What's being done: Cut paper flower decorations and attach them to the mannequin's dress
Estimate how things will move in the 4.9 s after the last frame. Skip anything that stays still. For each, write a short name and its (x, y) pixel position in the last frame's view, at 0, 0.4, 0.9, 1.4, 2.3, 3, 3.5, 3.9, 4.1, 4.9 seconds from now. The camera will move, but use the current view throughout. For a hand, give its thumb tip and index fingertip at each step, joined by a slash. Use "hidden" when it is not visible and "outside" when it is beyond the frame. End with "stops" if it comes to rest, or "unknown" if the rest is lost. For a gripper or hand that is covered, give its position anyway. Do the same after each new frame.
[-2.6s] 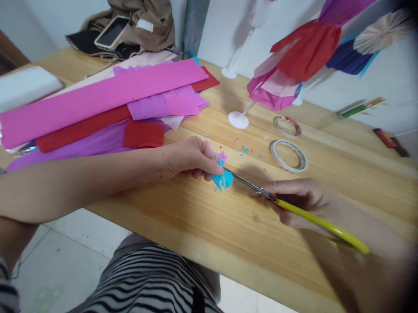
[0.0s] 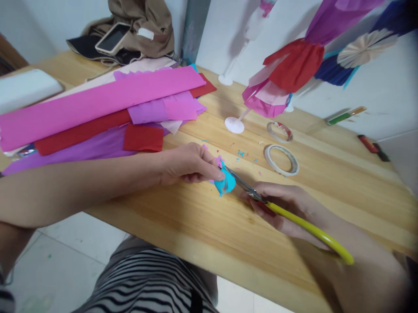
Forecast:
scissors with yellow and red handles: (270, 206) (268, 204) (267, 205) (267, 205) (266, 204) (264, 201) stops
right hand: (255, 218)/(251, 213) (254, 216)/(241, 204) (258, 219)/(239, 202) (254, 220)/(240, 204) (253, 219)/(237, 202) (248, 212)/(236, 202) (248, 211)/(235, 200) (251, 207)/(238, 201) (256, 206)/(240, 201) (252, 207)/(239, 202)

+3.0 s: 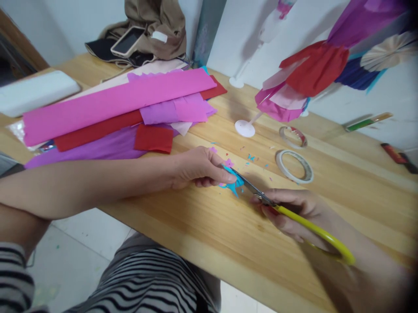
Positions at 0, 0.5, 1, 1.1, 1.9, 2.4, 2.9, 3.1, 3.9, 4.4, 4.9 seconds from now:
small turquoise paper piece: (234, 181) (234, 181) (234, 180) (235, 180) (237, 183) (238, 183) (237, 183) (236, 182) (237, 183) (236, 187) (233, 193)
right hand: (260, 219)/(245, 207) (260, 217)/(244, 205) (263, 214)/(248, 206) (269, 213)/(251, 207) (265, 214)/(250, 208) (260, 216)/(249, 209) (261, 214)/(248, 207) (255, 213)/(248, 208) (269, 213)/(246, 206) (273, 215)/(250, 209) (279, 229)/(251, 212)

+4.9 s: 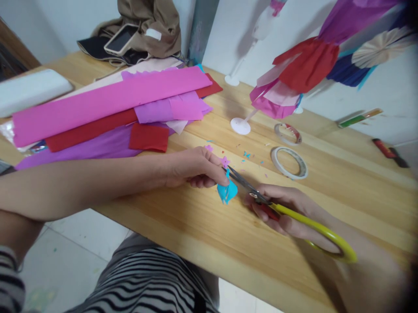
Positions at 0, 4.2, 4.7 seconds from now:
scissors with yellow and red handles: (274, 207) hidden (282, 178)
small turquoise paper piece: (227, 190) (240, 193) (244, 176)
left hand: (233, 186)/(213, 184) (253, 187)/(229, 191) (250, 175)/(230, 182)

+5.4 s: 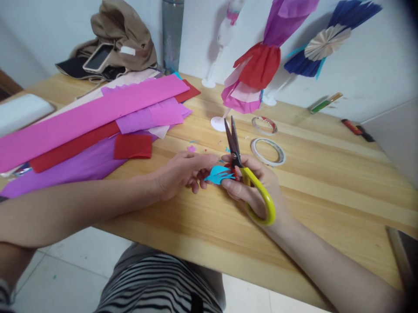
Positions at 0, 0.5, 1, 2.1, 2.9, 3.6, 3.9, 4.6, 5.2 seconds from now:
scissors with yellow and red handles: (242, 170) (246, 168) (252, 166) (260, 166) (261, 200) (256, 202) (251, 204) (251, 204) (278, 173)
small turquoise paper piece: (219, 175) (219, 170) (216, 161) (219, 168) (206, 148) (212, 159) (212, 164) (213, 167) (213, 157)
left hand: (225, 160)/(213, 176) (220, 172)/(204, 178) (220, 165)/(207, 173) (222, 172)/(208, 179) (210, 147)/(199, 156) (215, 158)/(204, 165) (217, 163)/(206, 171) (218, 165)/(207, 173) (215, 159)/(206, 166)
right hand: (215, 183)/(225, 161) (220, 180)/(227, 159) (229, 174)/(234, 162) (224, 176)/(240, 161) (235, 188)/(230, 200) (244, 202)/(226, 200) (228, 206)/(236, 207) (228, 205)/(226, 204) (265, 173)/(243, 172)

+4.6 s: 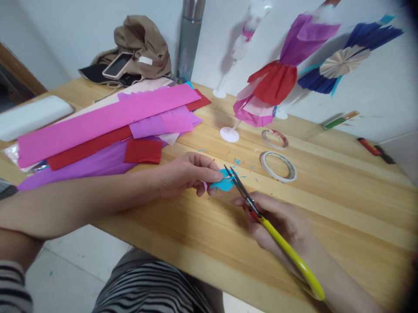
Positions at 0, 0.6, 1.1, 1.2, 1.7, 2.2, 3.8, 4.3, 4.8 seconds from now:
scissors with yellow and red handles: (263, 222) (294, 193) (278, 185) (276, 182) (256, 159) (254, 160) (252, 163) (251, 163) (249, 169)
small turquoise paper piece: (225, 180) (225, 170) (228, 175) (229, 176) (218, 158) (220, 163) (219, 169) stops
left hand: (230, 179)/(218, 185) (227, 172)/(216, 178) (232, 177)/(217, 184) (233, 178)/(216, 186) (222, 158)/(210, 170) (225, 161)/(210, 174) (230, 180)/(222, 182) (229, 179)/(215, 180) (227, 184)/(216, 179)
right hand: (238, 221)/(235, 219) (280, 192)/(254, 187) (242, 192)/(250, 178) (237, 190)/(250, 174) (221, 162)/(233, 149) (221, 167)/(232, 154) (218, 170)/(231, 155) (217, 176)/(229, 157) (214, 179)/(227, 159)

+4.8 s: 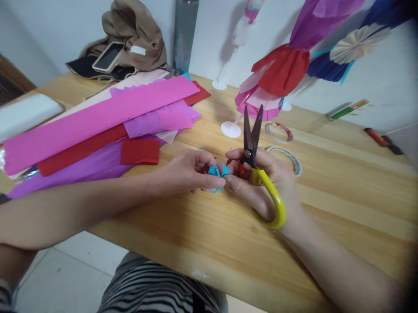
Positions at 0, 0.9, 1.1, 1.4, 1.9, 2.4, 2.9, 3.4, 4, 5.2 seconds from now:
scissors with yellow and red handles: (255, 170) (255, 163) (253, 163) (255, 163) (253, 167) (253, 167) (251, 167) (251, 168) (251, 167) (255, 191)
small turquoise paper piece: (219, 172) (219, 170) (218, 172) (219, 169) (217, 174) (217, 174) (216, 173) (216, 173) (216, 173) (217, 156)
left hand: (230, 187)/(218, 180) (226, 176)/(218, 181) (228, 182)/(217, 183) (232, 182)/(225, 169) (227, 189)/(214, 187) (226, 188)/(215, 188) (227, 182)/(217, 182) (225, 183)/(217, 186) (225, 184)/(217, 187) (221, 164)/(212, 168)
right hand: (216, 181)/(229, 160) (219, 175)/(230, 154) (219, 173)/(228, 155) (224, 173)/(231, 154) (222, 179)/(228, 156) (222, 180)/(227, 157) (220, 182)/(227, 158) (216, 181)/(227, 158) (217, 181)/(227, 158) (246, 200)/(215, 183)

